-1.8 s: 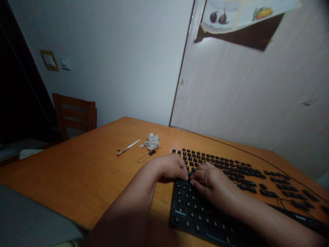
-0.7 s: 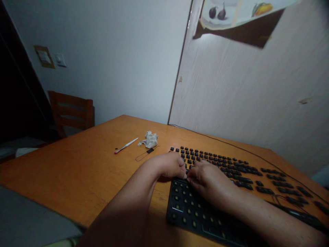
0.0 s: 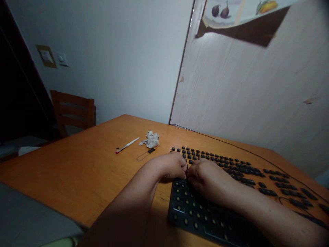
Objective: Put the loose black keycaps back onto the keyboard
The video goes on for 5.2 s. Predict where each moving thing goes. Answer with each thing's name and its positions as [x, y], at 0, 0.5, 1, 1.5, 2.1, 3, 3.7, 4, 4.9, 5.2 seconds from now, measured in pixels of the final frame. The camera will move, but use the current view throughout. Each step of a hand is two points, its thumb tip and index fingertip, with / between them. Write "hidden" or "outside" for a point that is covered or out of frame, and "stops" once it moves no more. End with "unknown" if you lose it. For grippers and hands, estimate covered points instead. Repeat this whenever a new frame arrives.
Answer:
small black keycap: [187, 176] [187, 177] [188, 176] hidden hidden [189, 178] [197, 169] [201, 168] stops
left hand: [181, 178]/[181, 179] [182, 179]/[183, 179] [182, 178]/[183, 179] [182, 178]/[183, 179] [183, 177]/[183, 178] [183, 178]/[184, 179] [195, 169]/[197, 169] [200, 171]/[201, 166] [202, 170]/[200, 168] [200, 171]/[200, 166]
right hand: [193, 177]/[193, 183] [193, 180]/[194, 185] [193, 179]/[193, 186] [192, 179]/[193, 187] [195, 188]/[191, 185] [196, 182]/[194, 188] [204, 172]/[201, 173] [205, 172]/[202, 171] [206, 174]/[203, 173] [206, 174]/[203, 173]

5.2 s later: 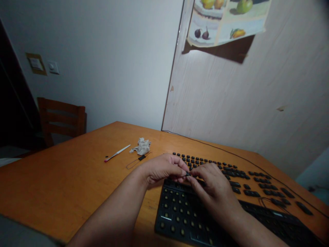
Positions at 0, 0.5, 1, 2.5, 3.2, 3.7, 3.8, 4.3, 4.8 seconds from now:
small black keycap: [188, 174] [187, 175] [188, 173] [187, 174] [182, 181] [178, 183] stops
left hand: [187, 177]/[188, 172] [183, 178]/[188, 174] [188, 172]/[189, 172] [189, 174]/[186, 177] [177, 167]/[175, 170] [178, 172]/[174, 173] [178, 174]/[176, 175] [178, 179]/[178, 181] [175, 184]/[178, 184]
right hand: [193, 179]/[191, 179] [192, 180]/[190, 180] [191, 176]/[192, 180] [191, 177]/[188, 175] [186, 182]/[185, 184] [182, 184]/[182, 186] [183, 185]/[182, 187] [182, 185]/[182, 188] [183, 186]/[183, 190]

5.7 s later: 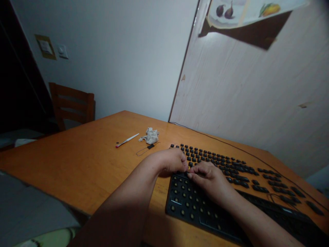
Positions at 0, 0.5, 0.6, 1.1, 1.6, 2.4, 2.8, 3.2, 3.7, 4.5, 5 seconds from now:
left hand: [183, 173]/[186, 174] [184, 175]/[186, 174] [185, 175]/[186, 174] [185, 175]/[186, 174] [183, 174]/[185, 174] [189, 140]/[186, 144] [176, 117]/[174, 119] [165, 123]/[163, 130] [166, 125]/[162, 132] [167, 126]/[165, 133] [168, 126]/[166, 134]
right hand: [190, 174]/[190, 177] [191, 175]/[191, 179] [191, 176]/[190, 180] [197, 183]/[188, 180] [197, 184]/[189, 182] [214, 167]/[209, 165] [222, 162]/[215, 161] [226, 160]/[218, 157] [237, 152]/[228, 152] [190, 145]/[188, 145] [183, 145]/[182, 144]

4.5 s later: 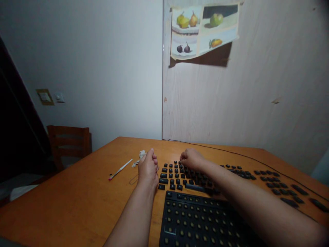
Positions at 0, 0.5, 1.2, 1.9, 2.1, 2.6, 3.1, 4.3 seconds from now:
small black keycap: [180, 162] [176, 162] [175, 160] [182, 164] [183, 163] [185, 165] [186, 168] [186, 168]
left hand: [154, 149]/[154, 157] [155, 149]/[155, 157] [158, 150]/[159, 157] [182, 163]/[180, 162] [181, 163]/[180, 163] [183, 165]/[181, 164] [185, 170]/[184, 166] [184, 167]/[183, 167]
right hand: [183, 161]/[182, 162] [177, 162]/[177, 161] [177, 161]/[177, 161] [184, 165]/[182, 166] [185, 167]/[182, 167] [187, 168]/[185, 167] [190, 171]/[187, 169] [188, 171]/[185, 173]

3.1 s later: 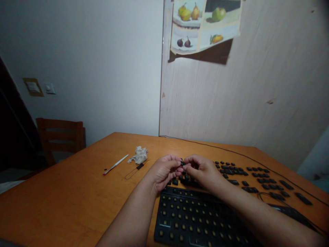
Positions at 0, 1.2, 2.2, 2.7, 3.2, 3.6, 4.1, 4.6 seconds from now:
small black keycap: [182, 163] [182, 163] [183, 166] [183, 166] [184, 167] [184, 168] [184, 185] [184, 190]
right hand: [186, 167]/[184, 165] [184, 167]/[181, 169] [185, 169]/[184, 167] [187, 169]/[186, 169] [189, 170]/[186, 168] [188, 170]/[185, 170] [187, 188]/[187, 190] [187, 192]/[187, 195]

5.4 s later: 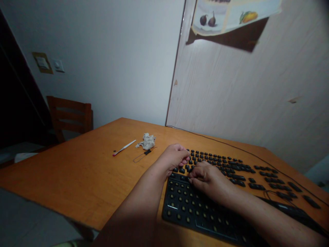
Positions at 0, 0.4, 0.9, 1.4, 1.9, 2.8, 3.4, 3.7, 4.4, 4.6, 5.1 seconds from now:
left hand: [189, 155]/[188, 155] [189, 156]/[188, 156] [189, 157]/[188, 157] [189, 158]/[188, 157] [187, 157]/[187, 156] [181, 154]/[181, 154] [174, 144]/[172, 146] [173, 143]/[172, 146] [165, 128]/[164, 131] [166, 123]/[165, 126] [169, 138]/[168, 139]
right hand: [193, 180]/[192, 184] [193, 179]/[193, 183] [194, 180]/[193, 184] [194, 180]/[195, 186] [194, 179]/[196, 187] [229, 167]/[225, 170] [258, 159]/[252, 163] [266, 156]/[258, 159] [250, 156]/[244, 155] [258, 155]/[250, 155] [290, 152]/[277, 150]

